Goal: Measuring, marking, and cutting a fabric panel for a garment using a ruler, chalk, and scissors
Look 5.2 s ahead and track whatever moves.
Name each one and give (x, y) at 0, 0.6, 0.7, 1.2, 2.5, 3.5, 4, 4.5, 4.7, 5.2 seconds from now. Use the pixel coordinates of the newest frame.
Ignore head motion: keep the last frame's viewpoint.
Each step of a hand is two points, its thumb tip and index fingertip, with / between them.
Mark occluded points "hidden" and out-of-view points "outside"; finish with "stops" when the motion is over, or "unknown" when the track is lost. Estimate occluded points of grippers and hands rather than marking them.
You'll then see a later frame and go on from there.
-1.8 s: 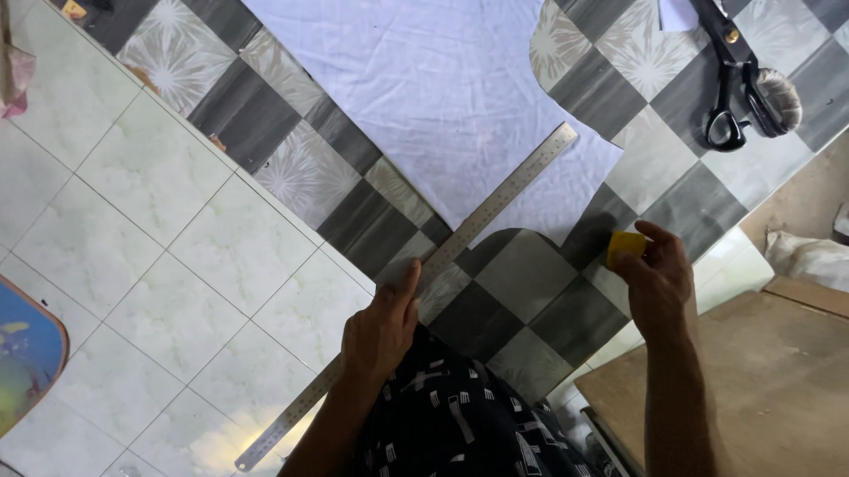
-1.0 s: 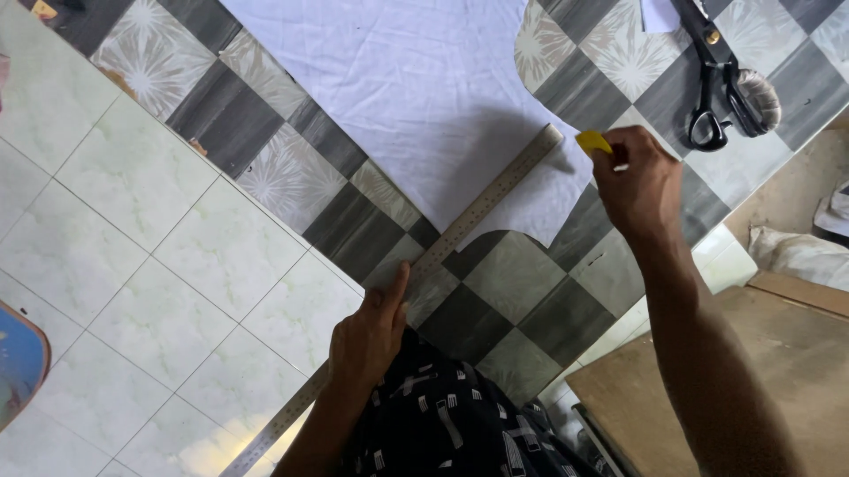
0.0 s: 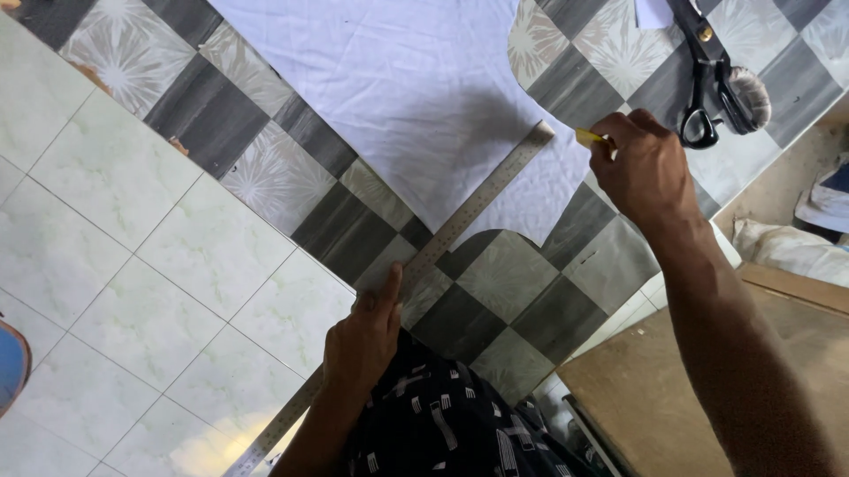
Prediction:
long steel ruler: (385, 305) (386, 304) (386, 304) (387, 305) (381, 309) (295, 212) (272, 131) (277, 106) (274, 111) (281, 106)
yellow tailor's chalk: (589, 138) (583, 149) (585, 150) (575, 137) (603, 155) (622, 241) (632, 250) (639, 260) (631, 248) (634, 251)
left hand: (396, 310)/(399, 266) (397, 312)/(394, 267) (397, 312)/(394, 266) (398, 311)/(394, 266) (397, 311)/(395, 267) (299, 238)/(287, 196) (276, 161)/(265, 111) (278, 141)/(261, 89) stops
right hand: (594, 143)/(588, 138) (594, 153)/(590, 144) (595, 154)/(591, 146) (585, 140)/(580, 129) (608, 162)/(604, 152) (625, 259)/(630, 246) (629, 263)/(640, 256) (639, 272)/(634, 263) (621, 260)/(627, 257) (609, 262)/(613, 262)

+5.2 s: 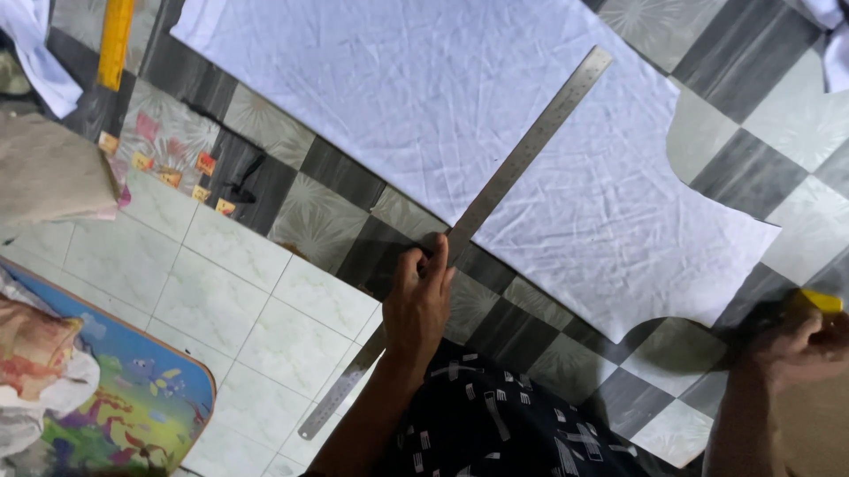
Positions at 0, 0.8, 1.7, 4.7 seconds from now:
right hand: (788, 312)/(793, 313) (814, 309)/(798, 301) (827, 311)/(821, 311) (824, 298)/(834, 295)

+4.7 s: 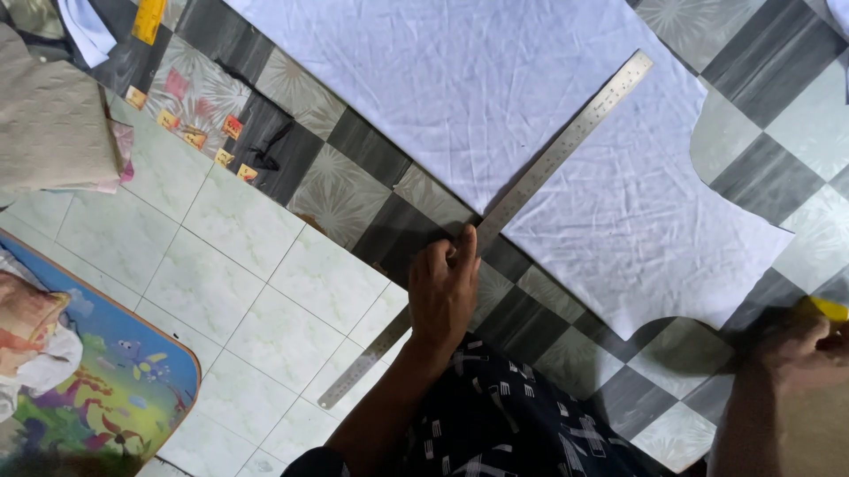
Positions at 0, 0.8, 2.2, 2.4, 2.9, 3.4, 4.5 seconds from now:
long steel ruler: (484, 231) (487, 225) (484, 235) (488, 237) (523, 214) (526, 208) (526, 215)
yellow tailor's chalk: (829, 309) (826, 308) (820, 309) (825, 310) (764, 119) (680, 63) (659, 66)
left hand: (473, 260)/(469, 228) (476, 259)/(469, 228) (479, 263)/(478, 230) (484, 261)/(479, 226) (622, 156)/(648, 116) (610, 139)/(633, 110) (637, 118)/(640, 109)
right hand: (825, 316)/(834, 314) (816, 313)/(818, 320) (816, 321)/(827, 322) (823, 322)/(835, 322) (776, 136)/(785, 121) (682, 67)/(687, 59) (669, 74)/(674, 75)

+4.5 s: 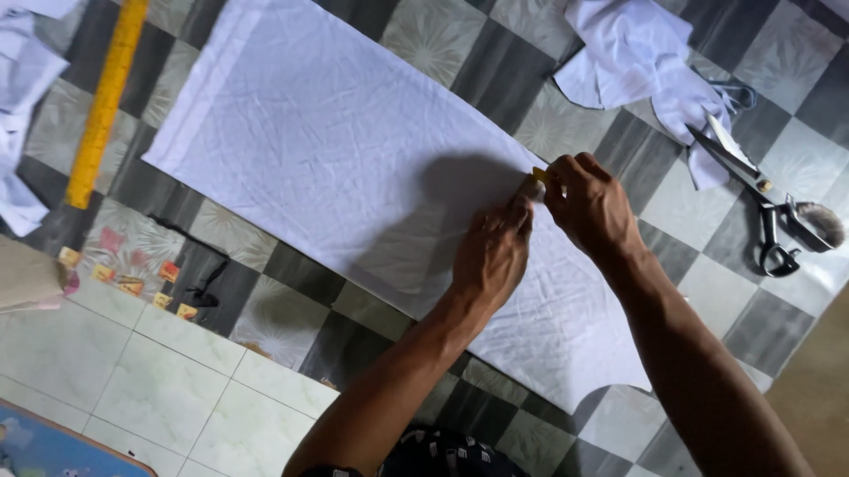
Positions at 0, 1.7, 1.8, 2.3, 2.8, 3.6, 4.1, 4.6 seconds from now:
long steel ruler: (451, 315) (194, 233) (185, 211) (164, 193) (163, 181) (181, 175) (177, 176) (172, 176)
yellow tailor's chalk: (541, 175) hidden (551, 319) (442, 302) (395, 294) (391, 268) (384, 269) (368, 255)
left hand: (529, 224)/(531, 214) (190, 235)/(184, 220) (182, 220)/(174, 197) (164, 213)/(148, 192) (163, 207)/(146, 182) (175, 206)/(159, 184) stops

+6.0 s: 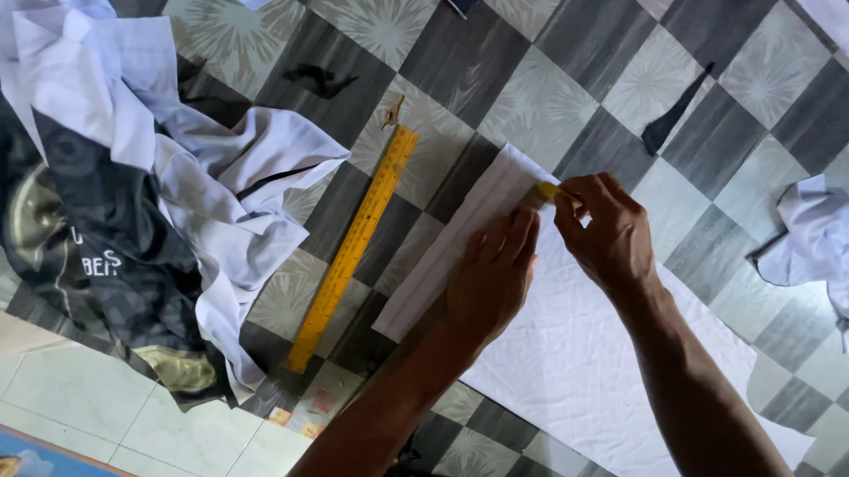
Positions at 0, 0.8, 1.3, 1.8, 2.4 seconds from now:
long steel ruler: (431, 325) (435, 323) (429, 332) (362, 304) (320, 172)
yellow tailor's chalk: (548, 192) (604, 222) outside outside (570, 457)
thin black fabric strip: hidden hidden hidden (358, 373) (345, 269)
left hand: (534, 256)/(538, 219) (534, 256)/(540, 221) (439, 349)/(426, 312) (347, 346)/(340, 327) (307, 192)/(308, 181)
right hand: (555, 195)/(557, 197) (609, 222)/(609, 225) outside outside (569, 468)/(573, 454)

